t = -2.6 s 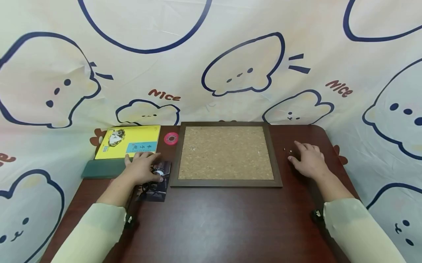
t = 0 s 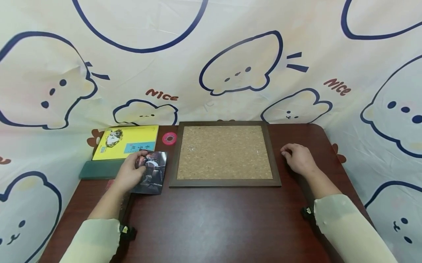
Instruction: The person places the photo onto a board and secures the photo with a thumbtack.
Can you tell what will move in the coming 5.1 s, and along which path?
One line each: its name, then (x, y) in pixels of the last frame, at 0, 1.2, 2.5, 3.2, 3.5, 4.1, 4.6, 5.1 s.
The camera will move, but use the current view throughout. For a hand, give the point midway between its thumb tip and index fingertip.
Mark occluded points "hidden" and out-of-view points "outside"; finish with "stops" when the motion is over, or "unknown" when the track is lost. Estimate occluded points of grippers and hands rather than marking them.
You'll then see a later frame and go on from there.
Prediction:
dark motorcycle photo: (150, 172) (171, 155) (195, 150) (198, 150) stops
small metal thumbtack: (282, 150) (270, 147) (245, 144) (231, 142) (225, 142) (213, 140) (206, 137) (203, 136)
left hand: (140, 159) (159, 146) (184, 140) (189, 141) stops
right hand: (279, 151) (267, 148) (242, 144) (226, 143) (221, 142) (211, 141) (202, 138) (201, 137)

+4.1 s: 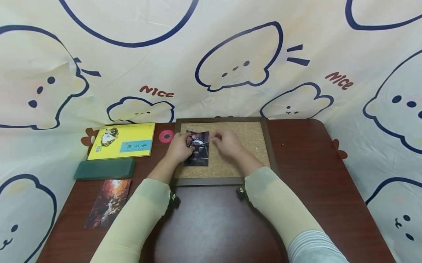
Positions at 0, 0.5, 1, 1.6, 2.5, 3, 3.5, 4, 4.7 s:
small metal thumbtack: (211, 137) (203, 135) (201, 134) (198, 134) stops
right hand: (208, 139) (200, 136) (198, 135) (194, 134) (193, 134) (193, 133) (193, 135) stops

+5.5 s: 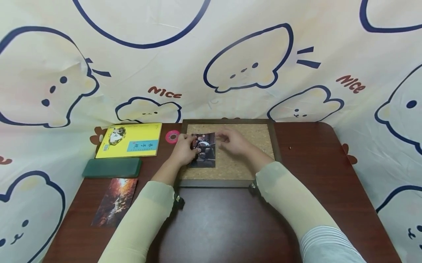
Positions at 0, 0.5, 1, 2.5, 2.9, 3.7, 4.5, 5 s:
orange autumn scenery photo: (115, 202) (115, 202) (115, 202) (115, 202) (115, 202) (115, 202) (118, 207) (120, 209)
left hand: (194, 142) (192, 142) (185, 143) (153, 164) (143, 166) (123, 180) (113, 191) (111, 193)
right hand: (213, 140) (223, 141) (233, 143) (277, 149) (283, 148) stops

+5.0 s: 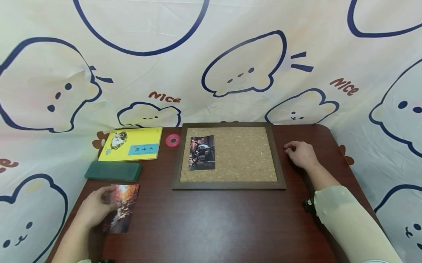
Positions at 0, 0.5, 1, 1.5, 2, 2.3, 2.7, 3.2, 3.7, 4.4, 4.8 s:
orange autumn scenery photo: (121, 209) (124, 209) (128, 203) (136, 192) (151, 181) (158, 175) (173, 171) (190, 166) (201, 158) (217, 154) (223, 154)
small metal thumbtack: (286, 149) (285, 149) (286, 149) (285, 147) (284, 146) (282, 146) (277, 145) (272, 143) (265, 143) (254, 142) (246, 141)
left hand: (113, 195) (115, 195) (121, 189) (128, 178) (141, 167) (148, 163) (165, 159) (182, 153) (193, 147) (207, 143) (213, 143)
right hand: (282, 148) (283, 149) (284, 149) (282, 147) (281, 146) (279, 145) (275, 145) (269, 143) (260, 143) (250, 142) (242, 141)

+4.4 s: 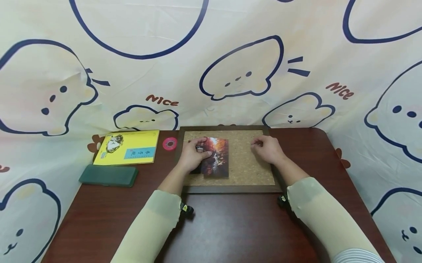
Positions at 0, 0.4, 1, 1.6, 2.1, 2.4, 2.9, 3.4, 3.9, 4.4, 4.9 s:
orange autumn scenery photo: (215, 158) (220, 158) (228, 157) stops
small metal thumbtack: (251, 145) (243, 144) (234, 142) (231, 141) stops
left hand: (205, 146) (210, 146) (217, 146) stops
right hand: (248, 145) (239, 144) (229, 143) (227, 142) (226, 143) (226, 143) (226, 142) (225, 142) (225, 140) (225, 140) (225, 144)

